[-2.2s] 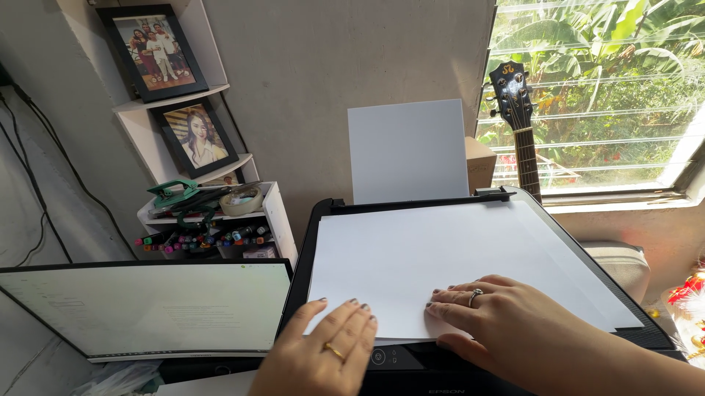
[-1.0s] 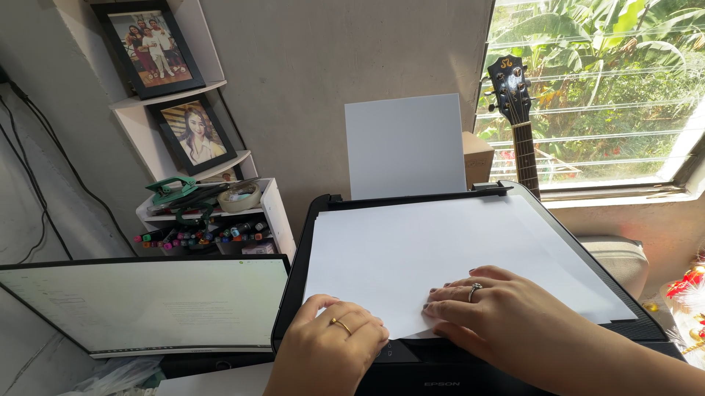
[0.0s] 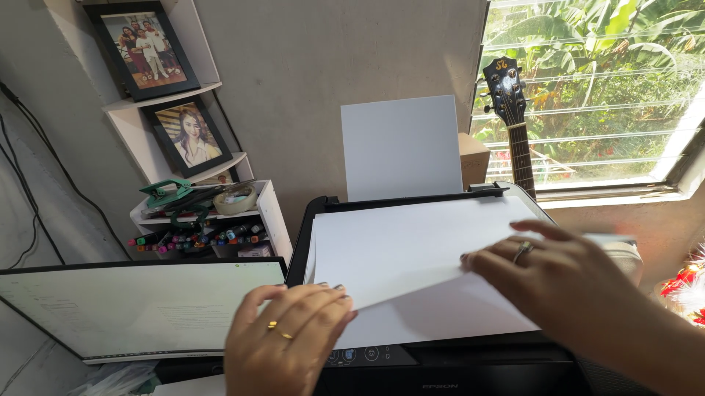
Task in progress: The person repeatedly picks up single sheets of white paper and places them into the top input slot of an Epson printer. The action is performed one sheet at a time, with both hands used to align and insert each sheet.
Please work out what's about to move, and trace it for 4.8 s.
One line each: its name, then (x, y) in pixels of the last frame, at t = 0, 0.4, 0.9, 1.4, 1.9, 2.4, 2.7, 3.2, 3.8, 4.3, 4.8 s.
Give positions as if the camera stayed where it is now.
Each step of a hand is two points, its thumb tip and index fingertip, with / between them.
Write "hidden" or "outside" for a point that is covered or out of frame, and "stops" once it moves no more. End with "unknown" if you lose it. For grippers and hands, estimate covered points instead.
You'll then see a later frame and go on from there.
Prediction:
white paper sheet: (446, 251) (440, 155) (398, 96) (403, 102) (401, 120) (399, 120) (402, 140) (400, 163) (408, 156) stops
white paper sheet: (441, 316) (441, 316) (441, 316) (441, 316) (441, 316) (441, 316) (441, 316) (441, 316) (441, 316) (441, 316) (452, 254)
left hand: (350, 314)/(341, 304) (326, 252)/(237, 198) (352, 129)/(351, 121) (348, 131)/(342, 120) (340, 148)/(340, 139) (341, 155)/(341, 146) (344, 174)/(339, 158) (341, 162)/(339, 160) (380, 129)/(376, 138) (377, 356)/(380, 315) (365, 318)/(367, 311)
right hand: (494, 278)/(470, 260) (507, 123)/(505, 119) (461, 80)/(463, 80) (463, 108)/(465, 103) (458, 131)/(458, 133) (460, 132)/(459, 135) (464, 145)/(462, 145) (461, 149)/(459, 155) (418, 131)/(410, 131) (462, 341)/(440, 309) (456, 345)/(449, 310)

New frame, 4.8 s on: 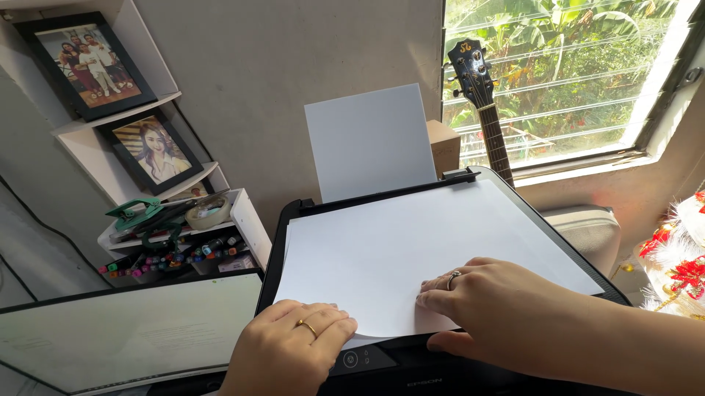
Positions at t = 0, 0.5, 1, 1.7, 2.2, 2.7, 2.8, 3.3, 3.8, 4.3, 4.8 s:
white paper sheet: (424, 253) (419, 257) (416, 267) (413, 269) (397, 132) (358, 78) (357, 80) (368, 99) (373, 125) (375, 159) (374, 157)
left hand: (341, 331)/(342, 323) (359, 333)/(357, 324) (355, 341)/(352, 334) (331, 352)/(324, 347) (281, 249)/(201, 191) (322, 147)/(317, 143) (318, 131)/(317, 124) (312, 145)/(311, 141) (317, 168)/(317, 161) (317, 169)/(299, 148) (320, 168)/(304, 153)
right hand: (435, 347)/(427, 310) (422, 356)/(418, 300) (426, 345)/(416, 308) (469, 307)/(436, 294) (484, 128)/(481, 130) (441, 61)/(442, 58) (433, 61)/(433, 60) (424, 99)/(420, 101) (427, 126)/(425, 130) (430, 126)/(439, 115) (432, 130)/(435, 135)

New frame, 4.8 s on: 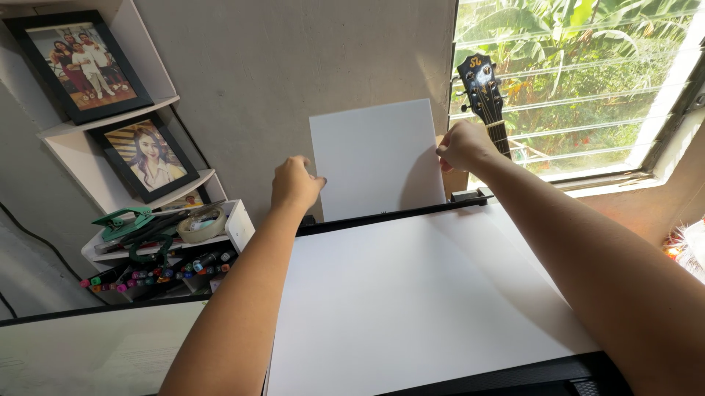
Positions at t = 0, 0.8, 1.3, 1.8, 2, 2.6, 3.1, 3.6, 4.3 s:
white paper sheet: (419, 295) (419, 295) (419, 295) (417, 285) (420, 285) (428, 292) (432, 284) (423, 303) (401, 322)
left hand: (321, 181)/(305, 164) (273, 374)/(268, 333) outside/(275, 372) outside/(295, 370) outside/(297, 371) (387, 389)/(385, 365) (400, 385)/(399, 364) (397, 382)/(400, 357) outside
right hand: (438, 147)/(441, 152) (545, 337)/(530, 300) (550, 355)/(539, 324) (550, 356)/(538, 324) (554, 359)/(540, 326) (561, 368)/(546, 334) (560, 359)/(548, 328) outside/(515, 348) (485, 390)/(449, 344)

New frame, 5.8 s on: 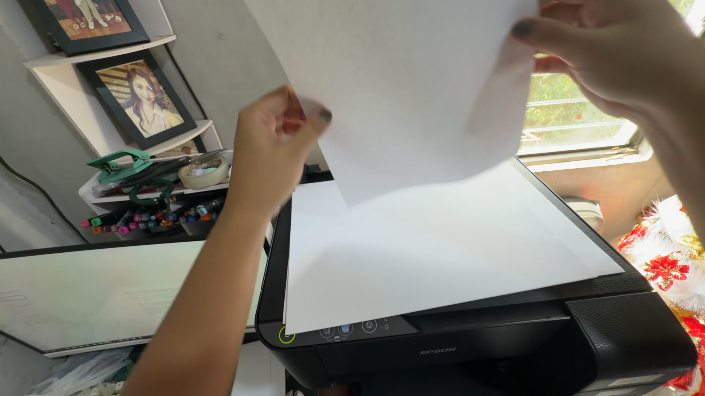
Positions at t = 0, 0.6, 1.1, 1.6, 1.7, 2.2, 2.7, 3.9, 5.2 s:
white paper sheet: (402, 55) (386, 41) (386, 70) (386, 112) (385, 114) (387, 111) (386, 114) (392, 120) (392, 120)
left hand: (332, 118)/(331, 117) (320, 80)/(322, 86) (328, 121)/(327, 120) (328, 139)/(320, 129) (323, 139)/(317, 133) (326, 154)/(324, 155) (328, 156)/(322, 146) (342, 318)/(352, 293) (385, 322)/(388, 313)
right hand: (522, 30)/(505, 17) (452, 58)/(451, 58) (447, 93)/(447, 95) (448, 111)/(453, 107) (451, 113)/(456, 118) (448, 135)/(452, 140) (449, 142)/(458, 139) (474, 308)/(460, 275) (474, 325)/(465, 299)

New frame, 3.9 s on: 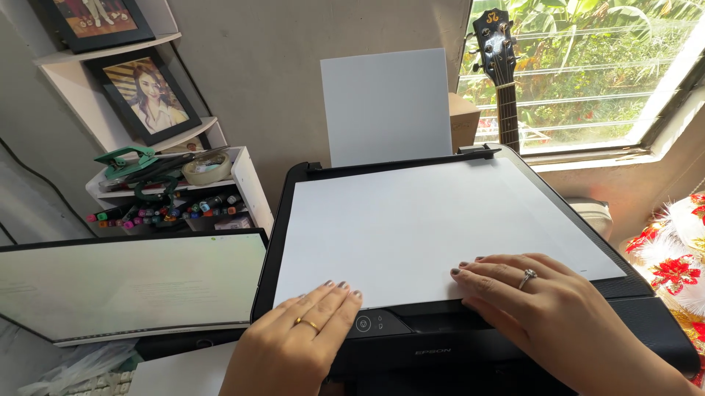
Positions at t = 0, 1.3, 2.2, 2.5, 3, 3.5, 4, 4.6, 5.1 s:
white paper sheet: (424, 229) (427, 241) (428, 246) (430, 244) (443, 183) (411, 73) (386, 70) (383, 89) (382, 109)
left hand: (340, 316)/(350, 292) (381, 320)/(384, 311) (402, 336)/(399, 334) (400, 329)/(400, 325) (334, 290)/(242, 259) (345, 108)/(319, 79) (332, 102)/(328, 89) (330, 144)/(324, 132) (328, 142)/(319, 134)
right hand: (472, 307)/(458, 274) (471, 324)/(462, 298) (480, 335)/(462, 312) (483, 334)/(460, 300) (567, 198)/(555, 173) (501, 41)/(504, 36) (454, 44)/(461, 45) (442, 100)/(445, 100) (445, 122)/(452, 124)

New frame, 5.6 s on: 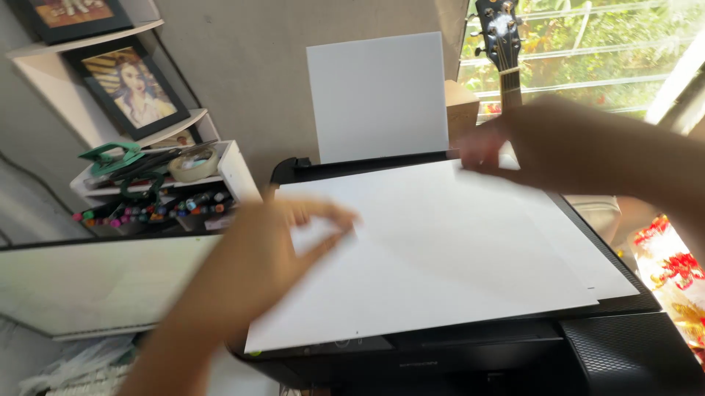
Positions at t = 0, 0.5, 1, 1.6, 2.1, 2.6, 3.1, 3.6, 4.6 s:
white paper sheet: (419, 247) (419, 247) (420, 252) (419, 275) (408, 295) (414, 289) (419, 273) (419, 295) (438, 144)
left hand: (346, 230)/(346, 219) (377, 355)/(382, 326) (379, 391)/(388, 370) outside outside outside/(368, 379) (291, 377)/(303, 355) outside outside
right hand: (485, 163)/(465, 158) (499, 334)/(475, 293) (530, 374)/(500, 337) (508, 389)/(506, 375) outside (482, 387)/(454, 360) (487, 377)/(472, 351) outside/(472, 385) (536, 125)/(558, 93)

